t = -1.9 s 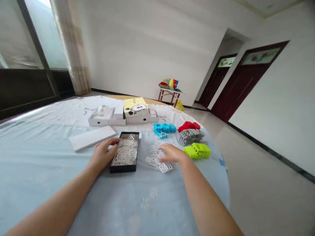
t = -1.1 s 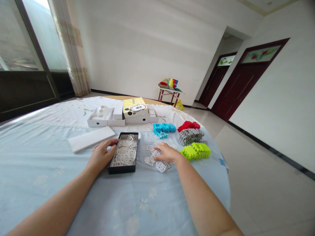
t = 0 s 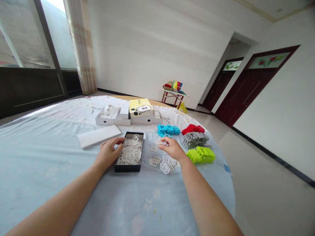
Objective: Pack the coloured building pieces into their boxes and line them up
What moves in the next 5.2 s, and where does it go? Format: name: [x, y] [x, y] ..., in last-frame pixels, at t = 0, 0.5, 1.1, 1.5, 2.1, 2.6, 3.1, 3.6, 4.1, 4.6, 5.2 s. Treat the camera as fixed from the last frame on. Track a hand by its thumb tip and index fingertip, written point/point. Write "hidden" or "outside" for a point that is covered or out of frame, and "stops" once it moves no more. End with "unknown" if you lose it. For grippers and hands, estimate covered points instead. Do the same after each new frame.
bunch of white window pieces: [161, 143] [146, 135] hidden hidden hidden hidden hidden hidden hidden hidden hidden
bunch of white window pieces: hidden hidden hidden [161, 144] [160, 135] [168, 140] [169, 146] [167, 145] [154, 148] [154, 146] hidden
right hand: [159, 147]/[159, 144] [143, 137]/[141, 129] [162, 144]/[160, 139] [163, 147]/[159, 143] [162, 136]/[158, 131] [168, 142]/[165, 138] [177, 149]/[173, 146] [168, 149]/[165, 144] [155, 153]/[152, 145] [154, 148]/[151, 145] [153, 145]/[151, 139]

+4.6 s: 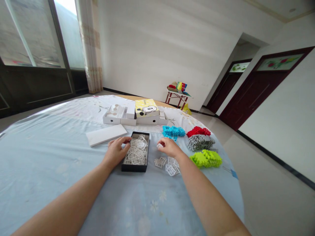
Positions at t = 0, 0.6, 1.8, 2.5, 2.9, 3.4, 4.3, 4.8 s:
right hand: [159, 149]/[157, 145] [159, 145]/[157, 140] [168, 153]/[168, 146] [165, 157]/[165, 147] [169, 149]/[168, 147] [154, 143]/[153, 136] [165, 164]/[165, 153] [165, 163]/[162, 154]

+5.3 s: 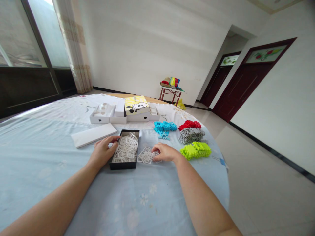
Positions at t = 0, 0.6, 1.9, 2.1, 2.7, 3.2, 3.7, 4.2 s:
bunch of white window pieces: [154, 155] [137, 136] hidden hidden hidden hidden hidden hidden
bunch of white window pieces: hidden hidden [147, 156] [147, 156] [135, 148] hidden hidden hidden
right hand: [155, 160]/[152, 154] [136, 140]/[139, 136] [147, 161]/[146, 157] [146, 160]/[146, 157] [133, 144]/[136, 141] [151, 146]/[150, 142] [148, 159]/[149, 153] [146, 155]/[145, 149]

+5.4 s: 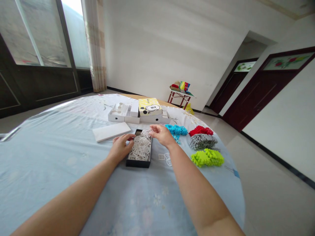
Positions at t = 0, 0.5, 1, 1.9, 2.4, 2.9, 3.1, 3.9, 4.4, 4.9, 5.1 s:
bunch of white window pieces: [167, 159] [167, 159] [170, 158] [168, 158] [169, 153] [169, 162] [168, 162] [163, 158] [151, 133] hidden hidden
left hand: [133, 141]/[136, 137] [133, 141]/[136, 137] [133, 140]/[135, 136] [134, 140]/[135, 137] [134, 140]/[135, 136] [134, 140]/[134, 137] [133, 141]/[135, 137] [133, 141]/[135, 137] [133, 141]/[135, 137] [135, 140]/[138, 136] [145, 143]/[147, 141]
right hand: [150, 134]/[149, 128] [168, 148]/[168, 145] [171, 167]/[171, 156] [168, 158]/[168, 155] [169, 154]/[168, 149] [169, 166]/[167, 163] [169, 166]/[166, 160] [164, 161]/[162, 157] [153, 132]/[154, 128] [166, 142]/[164, 142] [165, 144]/[163, 144]

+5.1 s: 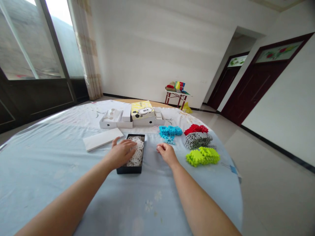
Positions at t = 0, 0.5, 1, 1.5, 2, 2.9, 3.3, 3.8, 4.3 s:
black rectangular box: [132, 155] [132, 155] [132, 155] [132, 155] [132, 154] [141, 150] [136, 153] stops
flat white box lid: [102, 139] [102, 139] [102, 139] [102, 139] [104, 137] [105, 142] [110, 130] [135, 139] [140, 147]
left hand: [136, 148]/[139, 145] [135, 158]/[140, 153] [139, 149]/[141, 141] [136, 150]/[138, 150] [105, 139]/[99, 132] [102, 149]/[95, 137] [107, 139]/[98, 125] [126, 151]/[126, 131] [129, 157]/[133, 136]
right hand: [158, 147]/[157, 147] [158, 147]/[156, 147] [158, 147]/[157, 147] [158, 147]/[157, 147] [137, 160]/[143, 145] [143, 165]/[150, 142] [149, 170]/[145, 144] [155, 155]/[154, 138] [152, 155]/[154, 136]

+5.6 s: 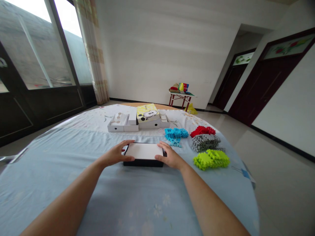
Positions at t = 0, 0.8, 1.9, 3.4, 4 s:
black rectangular box: [144, 157] [144, 156] [149, 148] hidden [183, 122]
flat white box lid: [144, 151] [144, 151] [149, 144] hidden [183, 119]
left hand: [133, 158]/[136, 142] [125, 141]/[125, 140] [128, 142]/[128, 144] [129, 144]/[130, 147] [130, 145]/[130, 147]
right hand: [155, 159]/[157, 145] [158, 167]/[159, 143] [163, 158]/[156, 135] [174, 116]/[173, 115] [147, 144]/[144, 144]

